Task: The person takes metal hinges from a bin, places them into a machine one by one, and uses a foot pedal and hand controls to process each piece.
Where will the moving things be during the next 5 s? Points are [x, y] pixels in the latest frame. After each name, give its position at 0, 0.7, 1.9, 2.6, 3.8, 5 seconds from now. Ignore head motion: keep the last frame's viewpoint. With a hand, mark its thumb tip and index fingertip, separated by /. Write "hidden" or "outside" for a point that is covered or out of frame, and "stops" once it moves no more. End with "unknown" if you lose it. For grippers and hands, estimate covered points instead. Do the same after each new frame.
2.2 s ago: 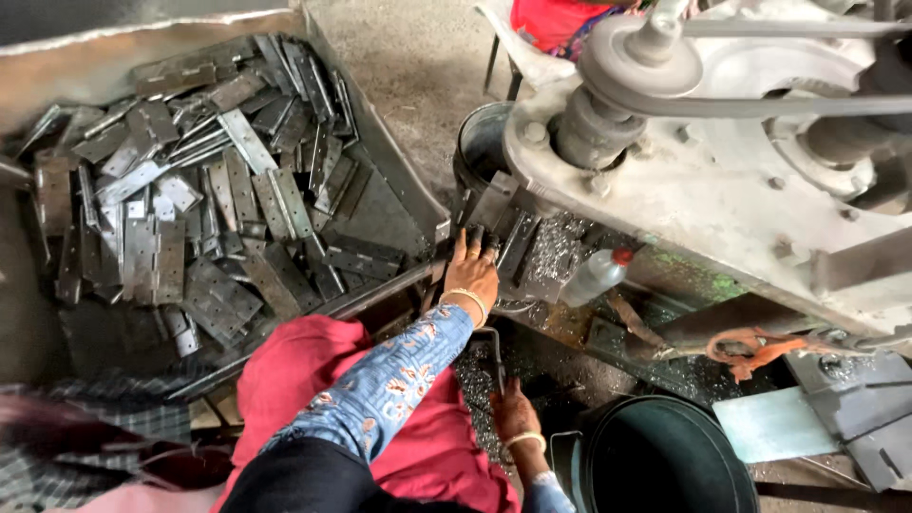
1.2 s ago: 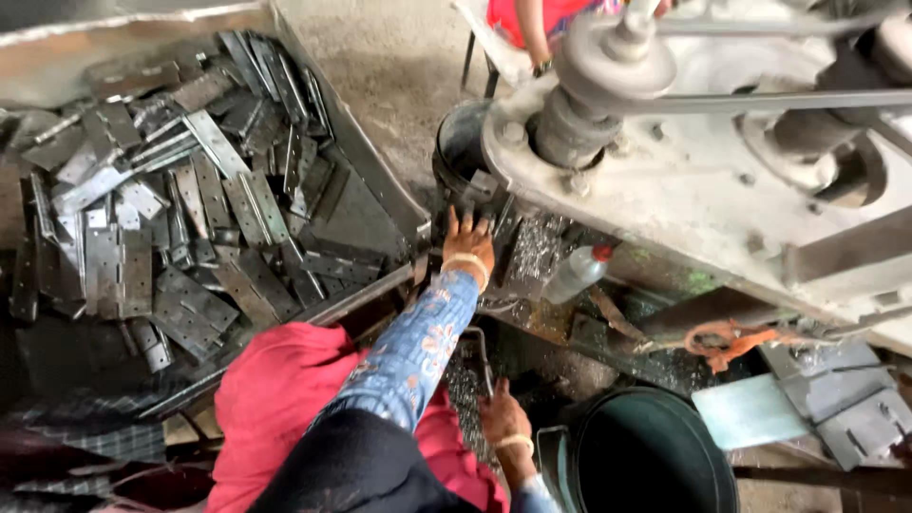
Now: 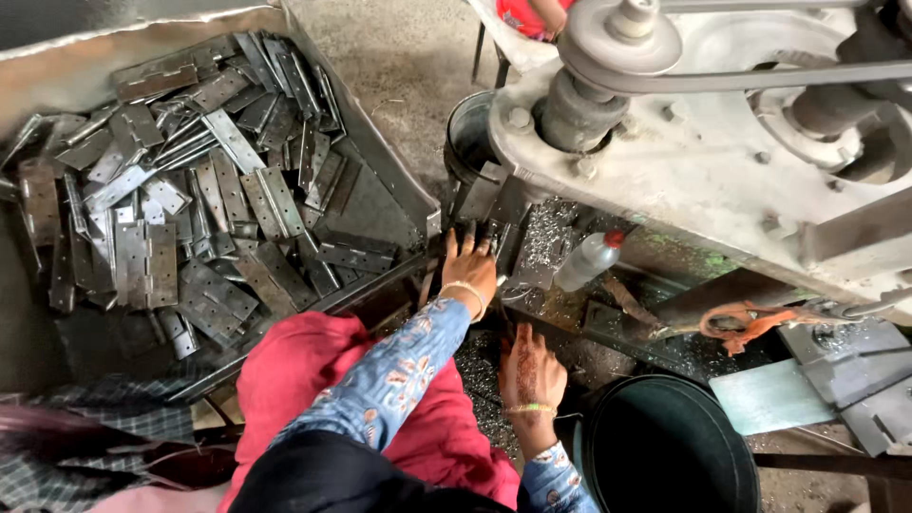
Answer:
bent metal lever handle: [509, 328] [498, 358] [494, 358] [499, 350] [502, 320] [506, 326]
steel hinge: [480, 239] [481, 248] [475, 239] [490, 206] [438, 269] hidden
steel hinge: [356, 252] [356, 252] [356, 252] [356, 252] [356, 252] [481, 267]
left hand: [485, 274]/[487, 263] [495, 275]/[487, 253] [485, 263]/[489, 238] [496, 235]/[496, 222] [434, 281]/[434, 274] [470, 268]/[460, 257]
right hand: [511, 352]/[526, 340] [507, 381]/[513, 378] [498, 389]/[511, 378] [502, 386]/[517, 372] [516, 337]/[533, 333] [513, 345]/[526, 331]

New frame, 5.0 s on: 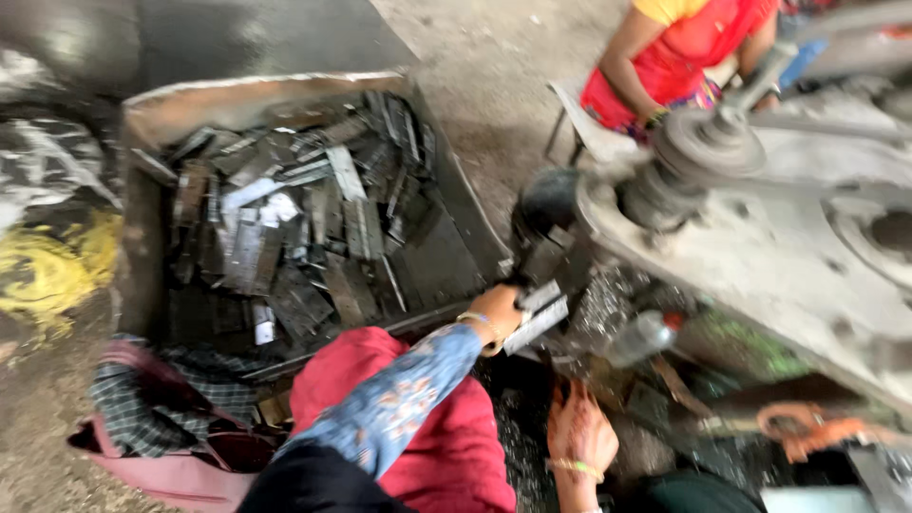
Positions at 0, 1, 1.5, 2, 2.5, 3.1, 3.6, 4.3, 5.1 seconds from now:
bent metal lever handle: [553, 373] [530, 406] [534, 401] [538, 395] [542, 388] [542, 390] [538, 395] [526, 409] [561, 381]
steel hinge: [534, 315] [531, 285] [526, 298] [525, 297] [535, 292] [538, 286] [545, 283] [550, 262] [550, 285]
left hand: [524, 314]/[515, 302] [544, 322]/[540, 301] [532, 324]/[539, 303] [535, 326]/[537, 306] [535, 324]/[536, 315] [541, 314]/[536, 308] [546, 307]/[546, 297] [549, 292]/[554, 278] [555, 320]/[557, 296]
right hand: [557, 393]/[571, 383] [527, 450]/[546, 431] [536, 437]/[550, 427] [538, 428]/[548, 426] [537, 427]/[547, 422] [540, 425]/[556, 419] [537, 431]/[550, 429] [527, 442]/[543, 424] [563, 396]/[591, 378]

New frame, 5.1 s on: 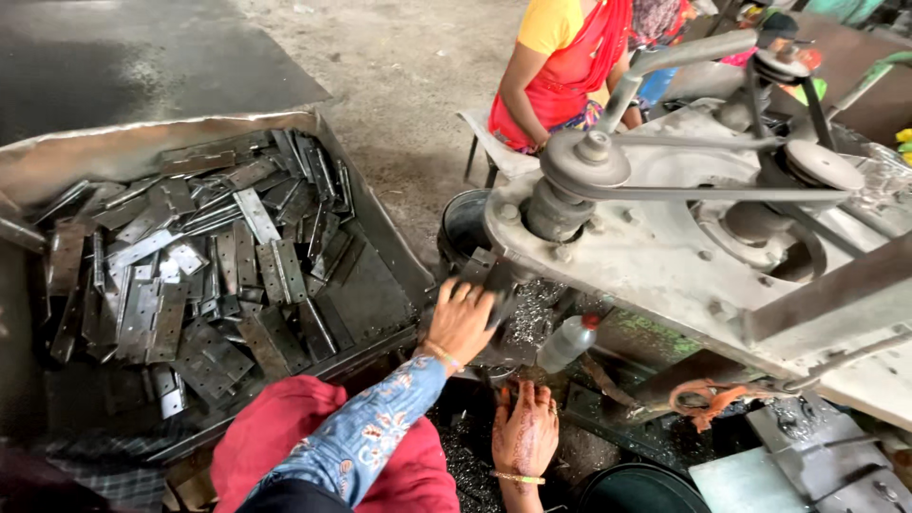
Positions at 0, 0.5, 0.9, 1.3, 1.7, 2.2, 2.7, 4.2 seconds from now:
bent metal lever handle: [502, 382] [502, 375] [487, 386] [489, 409] [484, 422] [485, 409] [486, 424] [497, 357]
steel hinge: [482, 292] [466, 303] [473, 291] [469, 305] [473, 297] [477, 282] [481, 278] hidden
left hand: [490, 324]/[488, 302] [474, 332]/[476, 321] [477, 318]/[478, 300] [473, 326]/[478, 306] [480, 325]/[483, 308] [483, 316]/[485, 308] [493, 296]/[495, 278] [344, 266]/[343, 260]
right hand: [505, 396]/[529, 374] [502, 384]/[517, 381] [487, 423]/[504, 417] [492, 429]/[506, 425] [481, 448]/[498, 440] [483, 438]/[494, 431] [479, 453]/[490, 449] [514, 355]/[532, 346]

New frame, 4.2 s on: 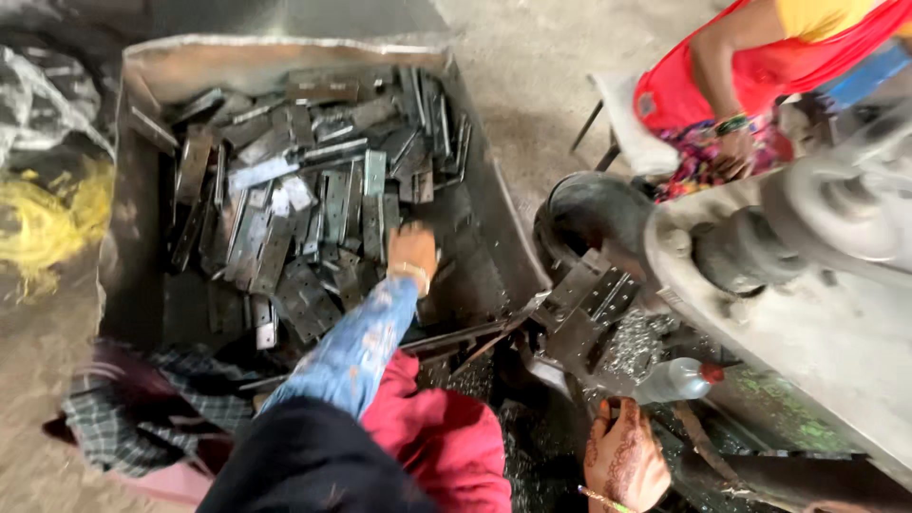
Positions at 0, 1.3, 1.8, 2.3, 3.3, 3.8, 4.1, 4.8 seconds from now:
bent metal lever handle: [581, 402] [576, 412] [543, 429] [533, 433] [536, 448] [560, 431] stops
steel hinge: [416, 235] [556, 337] [552, 327] [559, 314] [573, 303] [548, 345] [566, 338] [557, 325]
left hand: [427, 247]/[426, 240] [549, 368]/[576, 352] [560, 350]/[563, 330] [559, 347]/[568, 319] [577, 326]/[580, 310] [557, 395]/[554, 352] [579, 364]/[580, 344] [555, 361]/[561, 342]
right hand: [603, 408]/[625, 401] [583, 419]/[601, 420] [536, 468]/[559, 457] [533, 475]/[555, 470] [528, 491]/[551, 475] [567, 456]/[571, 456] stops

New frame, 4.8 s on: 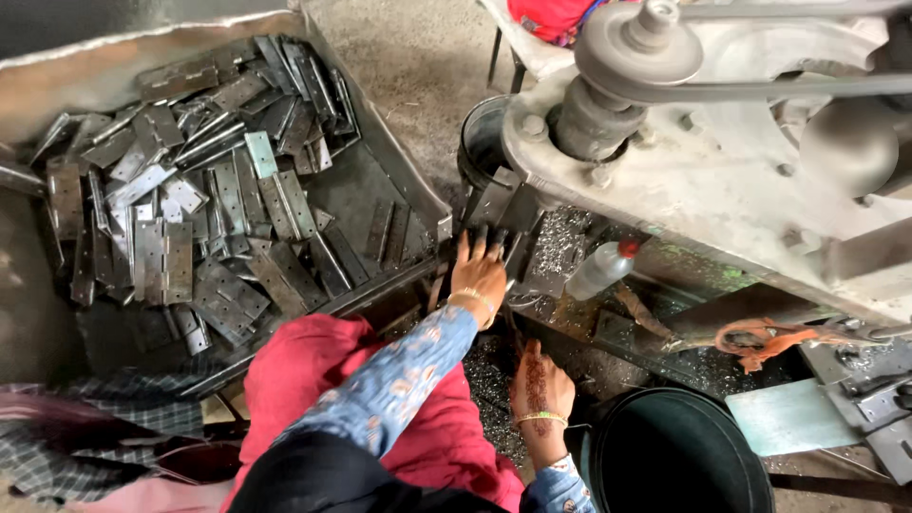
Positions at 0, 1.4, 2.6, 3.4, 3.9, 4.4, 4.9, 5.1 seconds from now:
bent metal lever handle: [517, 339] [504, 357] [515, 329] [513, 328] [514, 331] [508, 358] stops
steel hinge: [386, 232] [386, 232] [373, 219] [373, 236] [484, 260] [485, 243] [483, 245] [491, 231]
left hand: [495, 275]/[499, 257] [493, 262]/[506, 242] [403, 245]/[377, 218] [391, 255]/[391, 247] [498, 289]/[496, 280] [492, 272]/[498, 253] [490, 270]/[498, 246] [499, 261]/[502, 243]
right hand: [527, 356]/[534, 361] [517, 402]/[525, 393] [529, 331]/[540, 331] [532, 330]/[543, 328] [518, 341]/[535, 331] [513, 391]/[520, 388] [517, 393]/[530, 374] [511, 389]/[525, 371]

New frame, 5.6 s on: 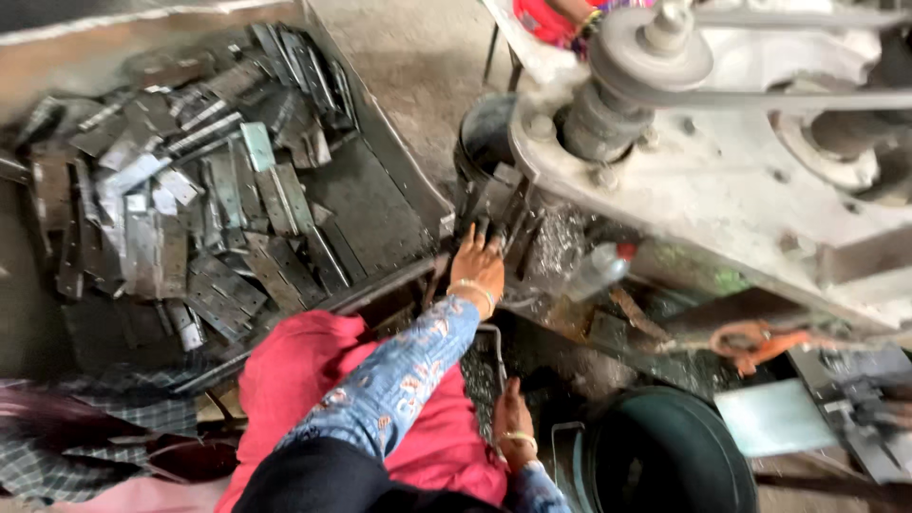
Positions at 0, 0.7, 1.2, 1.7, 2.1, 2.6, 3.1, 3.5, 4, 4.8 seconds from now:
bent metal lever handle: [500, 359] [503, 348] [503, 344] [506, 338] [507, 339] [511, 334] [503, 364] [496, 358] [497, 348] [503, 349]
steel hinge: [489, 235] [494, 231] [498, 213] [485, 245] [485, 249] [467, 264] [486, 244] [488, 233] [495, 219] [482, 252]
left hand: [496, 268]/[499, 244] [500, 255]/[505, 235] [502, 241]/[506, 226] [488, 289]/[498, 253] [498, 267]/[498, 254] [481, 293]/[480, 283] [494, 272]/[494, 251] [500, 264]/[498, 244] [505, 249]/[505, 231] [494, 271]/[496, 252]
right hand: [511, 382]/[501, 404] [502, 383]/[515, 380] [509, 385]/[528, 373] [510, 368]/[526, 353] [508, 356]/[524, 350] [512, 359]/[528, 346] [496, 399]/[509, 387] [495, 396]/[509, 386] [501, 376]/[501, 384] [517, 383]/[520, 378]

